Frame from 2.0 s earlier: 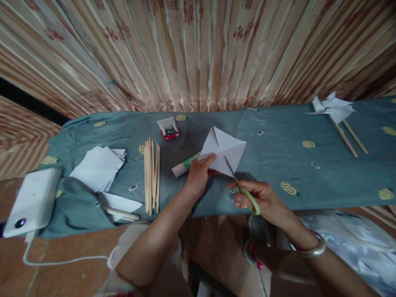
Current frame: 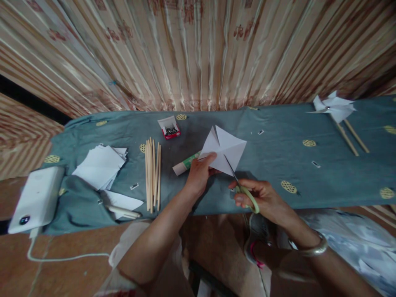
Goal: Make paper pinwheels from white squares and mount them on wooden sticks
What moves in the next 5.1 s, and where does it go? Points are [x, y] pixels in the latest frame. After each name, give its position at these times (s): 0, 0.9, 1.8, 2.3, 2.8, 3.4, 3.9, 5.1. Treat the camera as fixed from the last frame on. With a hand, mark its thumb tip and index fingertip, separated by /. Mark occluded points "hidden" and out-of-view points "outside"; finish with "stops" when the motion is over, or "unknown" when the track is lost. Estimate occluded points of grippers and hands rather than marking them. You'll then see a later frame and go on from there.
creased white paper square: [223, 150] hidden [232, 158] [223, 151] [218, 144] [221, 146] stops
green-handled scissors: [241, 188] [285, 171] [258, 166] [254, 175] [239, 197] [239, 195] stops
right hand: [234, 198]/[230, 191] [268, 177]/[266, 171] [238, 172]/[246, 166] [236, 182]/[239, 174] [230, 203]/[226, 205] [231, 201]/[230, 205] [230, 200]/[230, 204] [228, 201]/[228, 202]

